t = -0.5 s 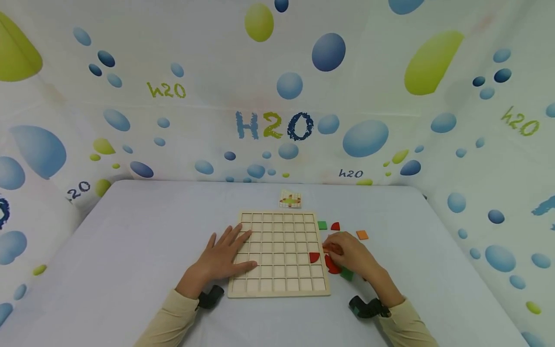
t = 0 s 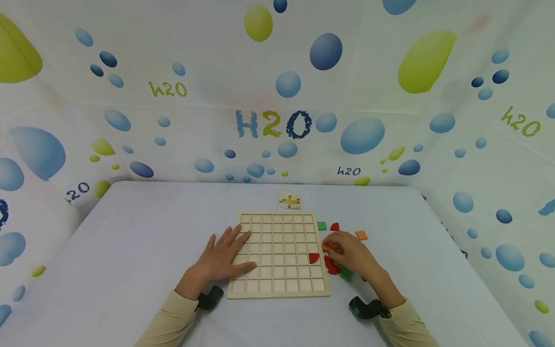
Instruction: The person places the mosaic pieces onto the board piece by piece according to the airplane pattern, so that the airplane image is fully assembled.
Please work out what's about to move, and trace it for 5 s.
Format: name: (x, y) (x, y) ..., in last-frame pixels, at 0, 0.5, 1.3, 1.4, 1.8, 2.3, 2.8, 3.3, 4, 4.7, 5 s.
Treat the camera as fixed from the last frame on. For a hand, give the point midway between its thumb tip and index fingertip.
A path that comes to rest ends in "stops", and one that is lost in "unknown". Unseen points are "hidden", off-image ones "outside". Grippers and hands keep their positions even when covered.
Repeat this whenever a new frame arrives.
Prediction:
orange square tile: (327, 248) (321, 252) (317, 251) (316, 251) (313, 251) (310, 253) (310, 249) stops
right hand: (319, 249) (312, 254) (308, 253) (307, 253) (305, 253) (302, 257) (308, 260) (313, 265) (324, 270) (321, 260) (319, 260)

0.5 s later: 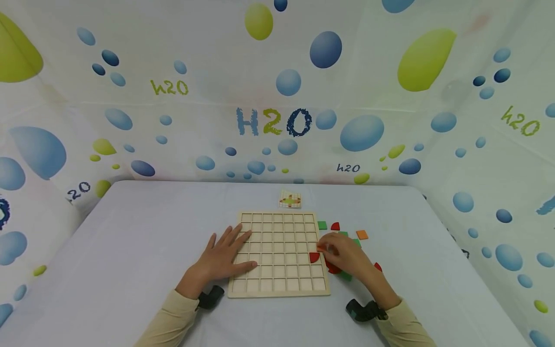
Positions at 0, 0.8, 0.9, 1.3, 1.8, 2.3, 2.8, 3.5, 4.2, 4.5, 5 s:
orange square tile: (322, 249) (317, 248) (317, 248) (314, 248) (311, 250) (311, 245) stops
red quarter-circle tile: (330, 264) (330, 264) (330, 264) (330, 264) (330, 264) (330, 264) (330, 264) (330, 264) (330, 255) stops
right hand: (313, 250) (309, 249) (309, 249) (307, 249) (303, 253) (310, 256) (315, 260) (326, 266) (323, 256) (321, 256) (318, 254)

